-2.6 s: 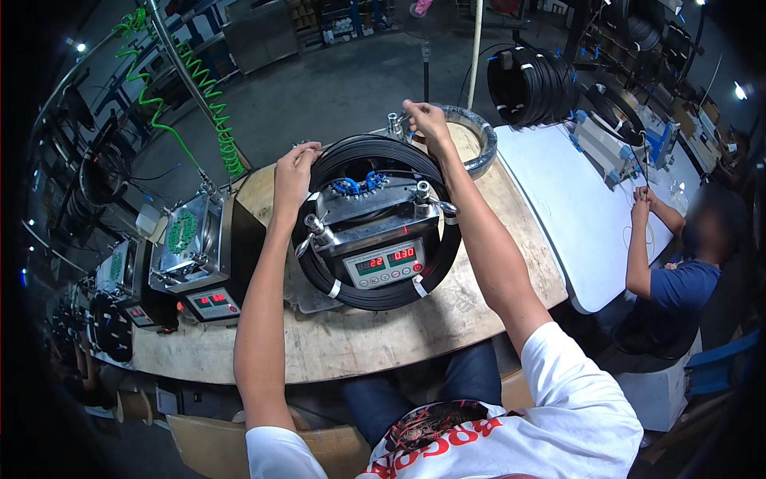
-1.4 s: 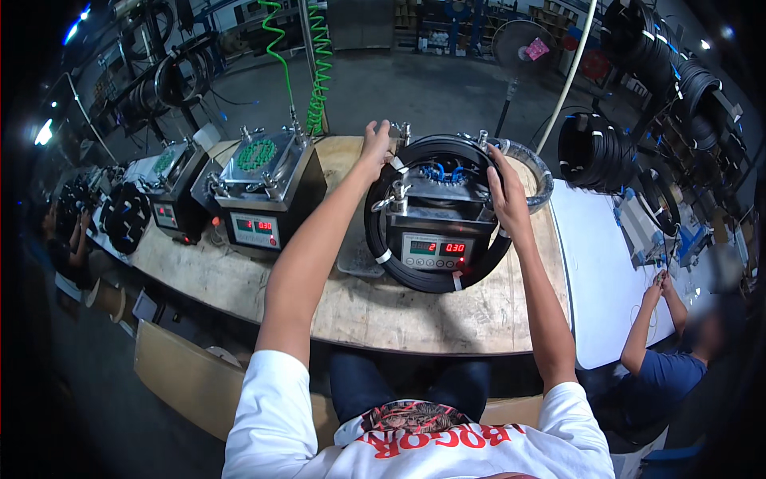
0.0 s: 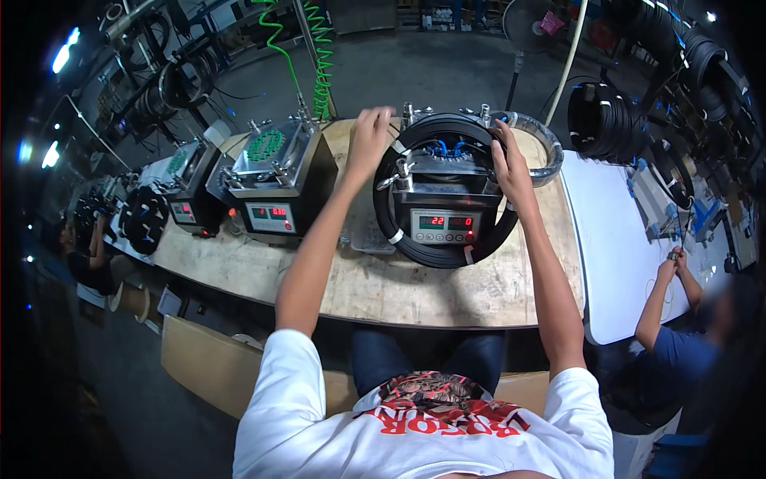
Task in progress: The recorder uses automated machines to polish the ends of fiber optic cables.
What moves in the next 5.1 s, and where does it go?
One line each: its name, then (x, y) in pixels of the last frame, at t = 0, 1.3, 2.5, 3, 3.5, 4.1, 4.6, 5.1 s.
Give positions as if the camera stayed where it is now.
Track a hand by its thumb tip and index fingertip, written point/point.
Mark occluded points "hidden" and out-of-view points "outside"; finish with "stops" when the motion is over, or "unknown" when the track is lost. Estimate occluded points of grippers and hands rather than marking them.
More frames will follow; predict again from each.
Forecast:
left hand: (393, 114)/(395, 114) (414, 169)/(387, 138) (424, 184)/(400, 139) (423, 182)/(398, 139) (430, 175)/(406, 127) (429, 170)/(410, 121) (440, 153)/(437, 141) (441, 129)/(433, 123)
right hand: (496, 142)/(499, 122) (508, 176)/(516, 172) (487, 187)/(508, 166) (497, 202)/(506, 185) (470, 140)/(470, 119) (456, 135)/(452, 125) (464, 115)/(470, 114) (462, 113)/(467, 114)

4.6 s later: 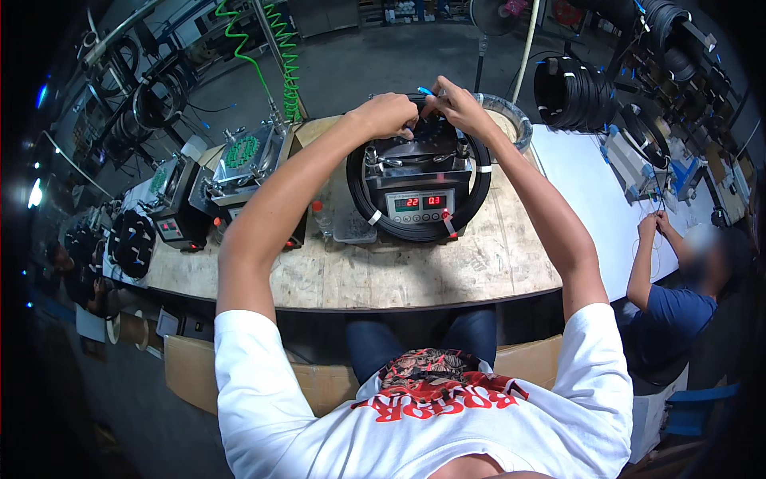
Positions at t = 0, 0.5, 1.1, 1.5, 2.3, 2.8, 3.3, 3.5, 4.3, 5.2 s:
coiled black fiber optic cable: (419, 168) (419, 168) (419, 171) (417, 173) (421, 280) (420, 305) stops
square metal polishing plate with blue ring: (414, 135) (414, 135) (414, 135) (414, 135) (414, 135) (414, 135) (414, 135) (414, 135) (410, 114) (372, 88)
left hand: (410, 137)/(407, 127) (408, 114)/(401, 110) (326, 144)/(317, 126) (349, 190)/(346, 181) (361, 276)/(336, 235) (375, 293)/(363, 270) (380, 279)/(365, 256) (384, 276)/(368, 255) (387, 129)/(380, 115) (363, 120)/(353, 129)
right hand: (428, 99)/(435, 98) (426, 97)/(432, 97) (458, 113)/(458, 104) (477, 156)/(480, 142) (480, 266)/(493, 246) (469, 289)/(478, 264) (463, 280)/(476, 257) (465, 274)/(476, 248) (445, 101)/(449, 112) (456, 106)/(458, 106)

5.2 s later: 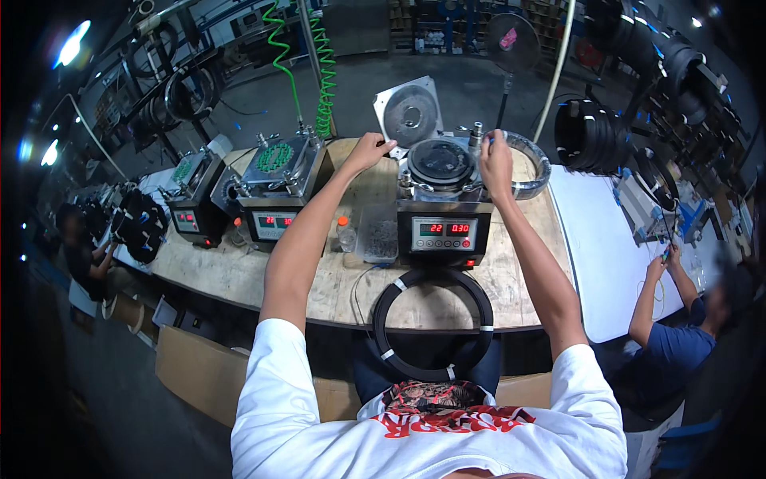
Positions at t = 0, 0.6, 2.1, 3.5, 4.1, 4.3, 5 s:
metal spray gun with green hose: (302, 129) (305, 128) (377, 131) (452, 148) (478, 137) (461, 139) (446, 128)
left hand: (397, 144)/(385, 151) (318, 100)/(314, 96) (365, 45)/(367, 21) (410, 154)/(401, 137) (412, 161)/(392, 131) (409, 162)/(390, 132) (416, 160)/(388, 129)
right hand: (486, 141)/(488, 141) (509, 141)/(503, 136) (442, 122)/(442, 115) (437, 140)/(426, 142) (464, 125)/(456, 127) (449, 129)/(441, 131) (438, 124)/(430, 123)

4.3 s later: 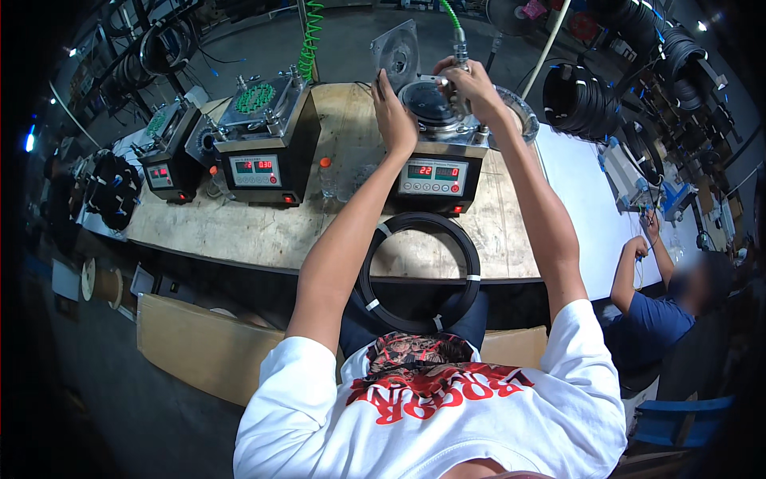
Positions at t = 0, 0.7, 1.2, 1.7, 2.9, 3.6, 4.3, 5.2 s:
metal spray gun with green hose: (461, 79) (449, 67) (441, 40) (451, 25) (480, 78) (432, 82) (474, 64) (481, 70)
round dark polishing pad: (429, 102) (429, 102) (429, 102) (429, 102) (443, 103) (388, 66) (436, 104) (436, 102)
left hand: (400, 103)/(383, 70) (407, 102)/(379, 70) (406, 105)/(381, 79) (411, 100)/(379, 77) (431, 118)/(452, 108) (382, 82)/(388, 64) (416, 96)/(442, 83) (430, 100)/(434, 92)
right hand: (446, 71)/(437, 73) (435, 65)/(426, 63) (429, 35)/(422, 34) (441, 17)/(435, 17) (467, 61)/(461, 61) (427, 68)/(421, 65) (468, 52)/(460, 45) (468, 53)/(462, 50)

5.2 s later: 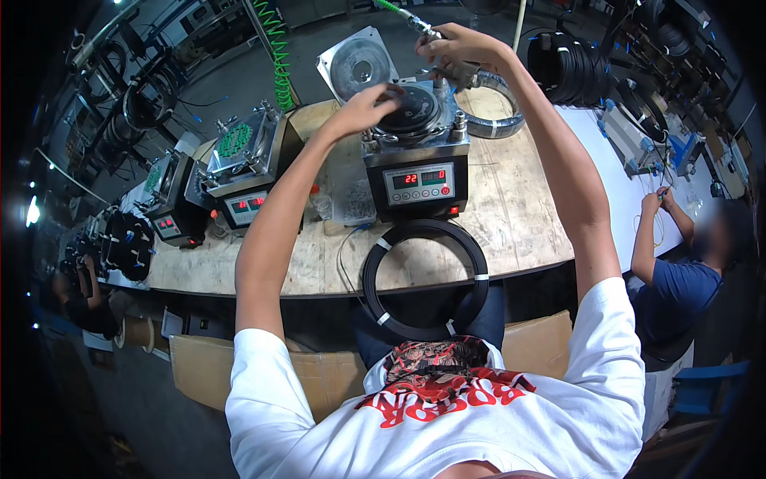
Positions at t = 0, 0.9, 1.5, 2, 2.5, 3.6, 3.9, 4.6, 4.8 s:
metal spray gun with green hose: (448, 63) (249, 63) (271, 97) (267, 104) stops
clear bottle with orange cap: (322, 202) (322, 202) (322, 202) (322, 202) (322, 200) (436, 77) (433, 86) (411, 65) (414, 83)
left hand: (400, 107)/(405, 97) (260, 30)/(267, 28) (281, 71)/(280, 75) (281, 78)/(278, 73) (332, 200)/(312, 173) (367, 74)/(346, 59) (358, 96)/(338, 83) (360, 109)/(342, 82) (358, 107)/(339, 85)
right hand: (425, 50)/(421, 47) (442, 84)/(434, 72) (455, 79)/(450, 74) (450, 80)/(447, 76) (442, 75)/(439, 71) (444, 88)/(447, 65) (438, 90)/(419, 79) (409, 72)/(408, 70) (417, 89)/(409, 85)

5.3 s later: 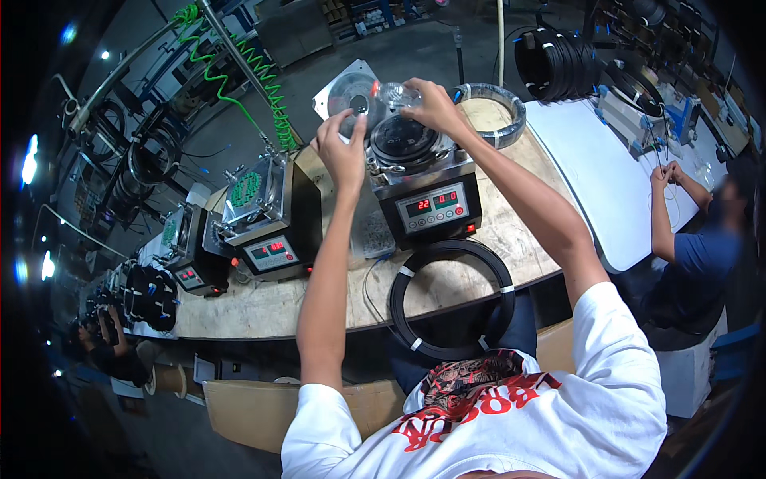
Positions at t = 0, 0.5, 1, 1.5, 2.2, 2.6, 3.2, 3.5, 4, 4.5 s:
square metal polishing plate with blue ring: (353, 101) (353, 101) (353, 101) (353, 106) (385, 90) (389, 95) (400, 123) (401, 125) stops
clear bottle with orange cap: (399, 96) (313, 138) (327, 246) (335, 246) stops
left hand: (357, 122)/(340, 117) (326, 134)/(310, 127) (342, 240)/(327, 239) (349, 141)/(337, 133) (359, 125)/(360, 89) (357, 119)/(343, 107) (371, 142)/(357, 129) (372, 141)/(349, 126) (372, 147)/(362, 133) (394, 166)/(376, 129)
right hand: (402, 115)/(398, 92) (395, 100)/(394, 88) (427, 86)/(419, 83) (430, 90)/(422, 87) (403, 82)/(410, 73) (424, 88)/(419, 75) (435, 115)/(435, 101) (436, 118)/(437, 106) (441, 121)/(442, 112) (428, 152)/(426, 121)

